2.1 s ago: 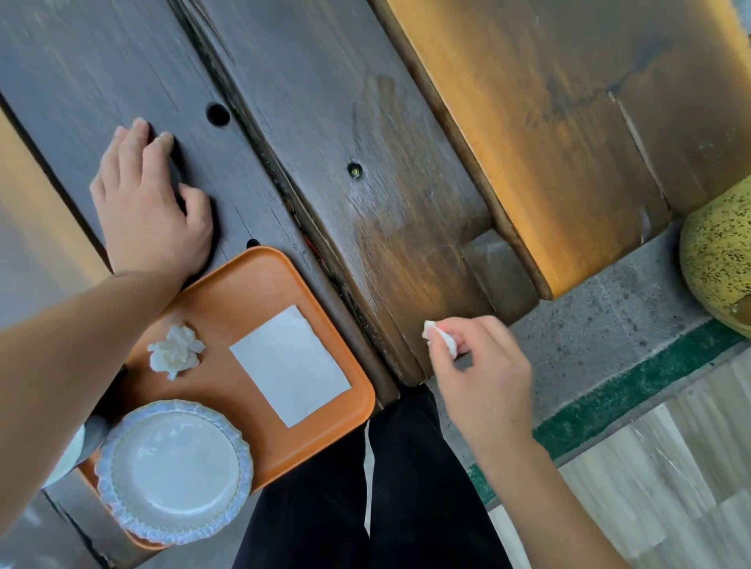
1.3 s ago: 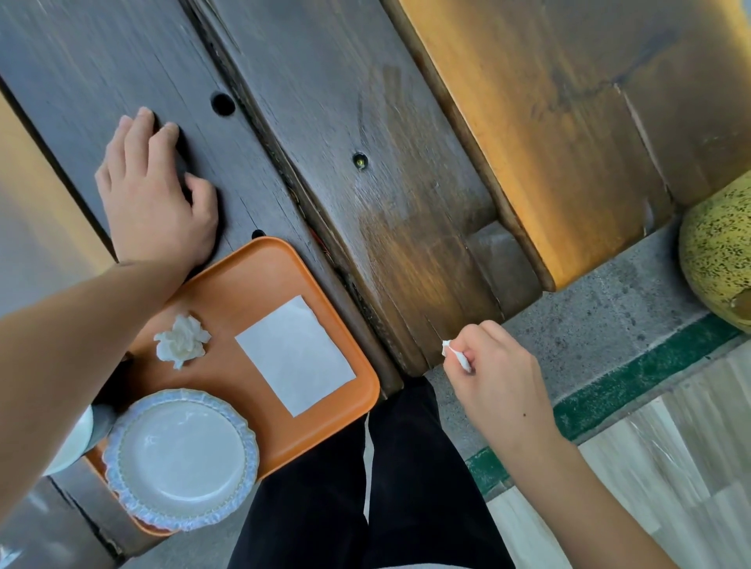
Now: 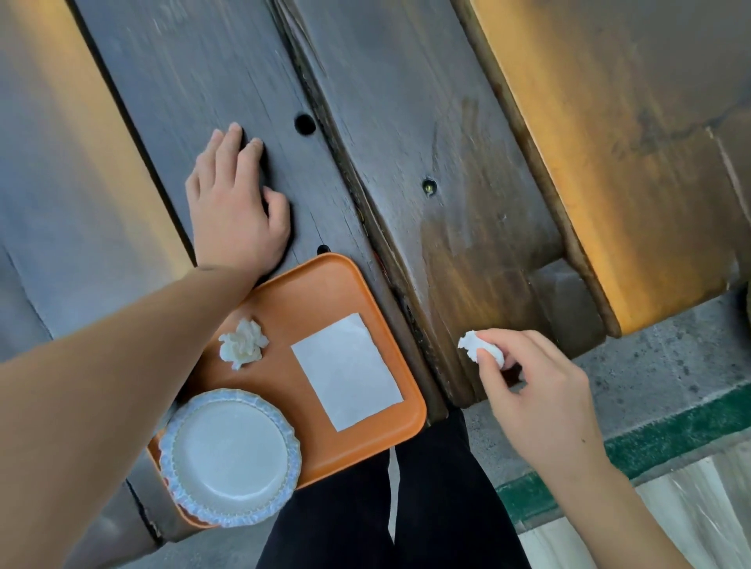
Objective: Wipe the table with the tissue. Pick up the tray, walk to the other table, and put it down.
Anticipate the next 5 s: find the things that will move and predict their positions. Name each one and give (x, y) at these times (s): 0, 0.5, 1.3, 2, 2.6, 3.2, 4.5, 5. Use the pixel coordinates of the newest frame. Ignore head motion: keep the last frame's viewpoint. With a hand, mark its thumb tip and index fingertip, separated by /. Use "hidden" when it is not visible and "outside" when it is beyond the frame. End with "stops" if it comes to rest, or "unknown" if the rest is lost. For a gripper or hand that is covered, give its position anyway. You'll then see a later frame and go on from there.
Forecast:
small crumpled white tissue: (480, 347) (301, 304) (309, 303) (309, 303) (311, 301) (318, 294) hidden hidden
left hand: (264, 189)/(248, 144) (264, 187)/(250, 143) (164, 213)/(171, 176) (115, 504)/(112, 476) (136, 467)/(153, 443) (151, 461)/(168, 440) unknown
right hand: (485, 358)/(476, 339) (311, 304)/(311, 304) (371, 355)/(370, 328) (373, 362)/(390, 334) (374, 352)/(387, 352) (388, 338)/(392, 337) unknown

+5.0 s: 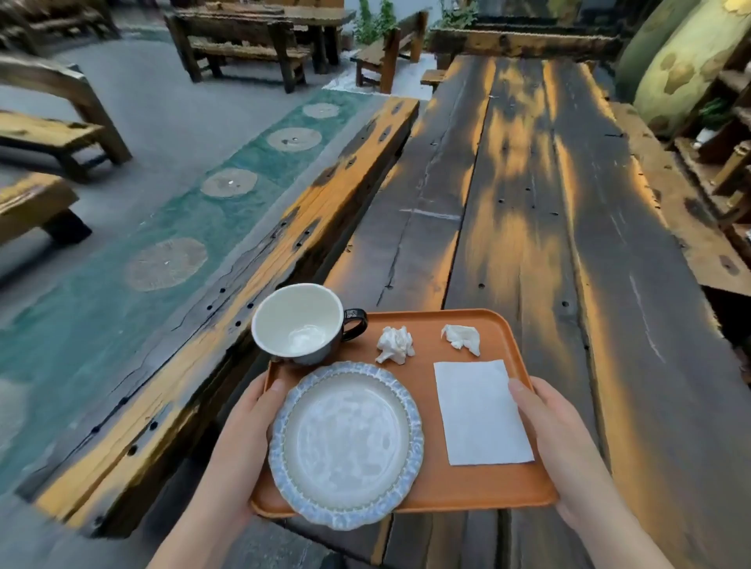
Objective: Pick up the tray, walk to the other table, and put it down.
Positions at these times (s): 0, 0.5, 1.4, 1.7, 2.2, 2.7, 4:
orange tray with dishes and napkins: (401, 411) outside outside outside outside outside outside
small crumpled white tissue: (462, 338) (214, 469) outside outside outside outside outside
left hand: (287, 373)/(303, 365) outside unknown
right hand: (506, 373)/(501, 379) (290, 443)/(285, 455) outside outside outside outside outside

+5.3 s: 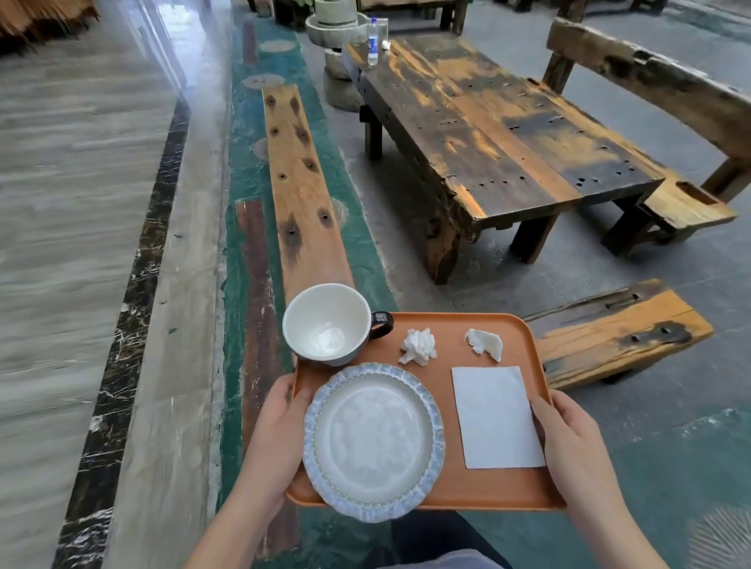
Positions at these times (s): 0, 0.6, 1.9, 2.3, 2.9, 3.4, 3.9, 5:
orange tray with dishes and napkins: (422, 408) (429, 217) (399, 84) (399, 65) (413, 44) (415, 34) (417, 46) (410, 98)
small crumpled white tissue: (485, 344) (462, 180) (421, 65) (420, 50) (435, 34) (438, 28) (438, 43) (429, 100)
left hand: (313, 371)/(320, 367) (365, 201)/(368, 203) (361, 76)/(363, 73) (368, 54)/(369, 56) (393, 32)/(392, 35) (407, 23)/(411, 25) (413, 36)/(416, 37) (403, 85)/(405, 88)
right hand: (533, 395)/(514, 404) (477, 212)/(480, 210) (441, 81)/(434, 91) (435, 65)/(429, 72) (443, 48)/(437, 53) (434, 41)/(428, 43) (431, 52)/(426, 56) (422, 109)/(417, 110)

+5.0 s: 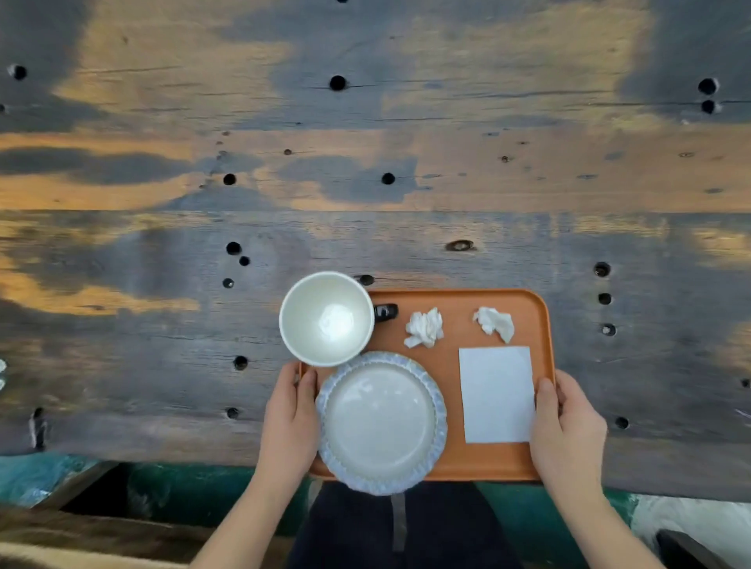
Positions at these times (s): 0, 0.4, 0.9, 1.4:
orange tray with dishes and napkins: (428, 385) (414, 277) (411, 258) (412, 259)
small crumpled white tissue: (495, 323) (481, 226) (473, 208) (472, 209)
left hand: (310, 369)/(328, 363) (299, 269)/(310, 284) (299, 252)/(298, 236) (300, 252)/(297, 235)
right hand: (548, 382)/(531, 396) (528, 287)/(515, 292) (522, 264)/(518, 250) (518, 264)/(524, 245)

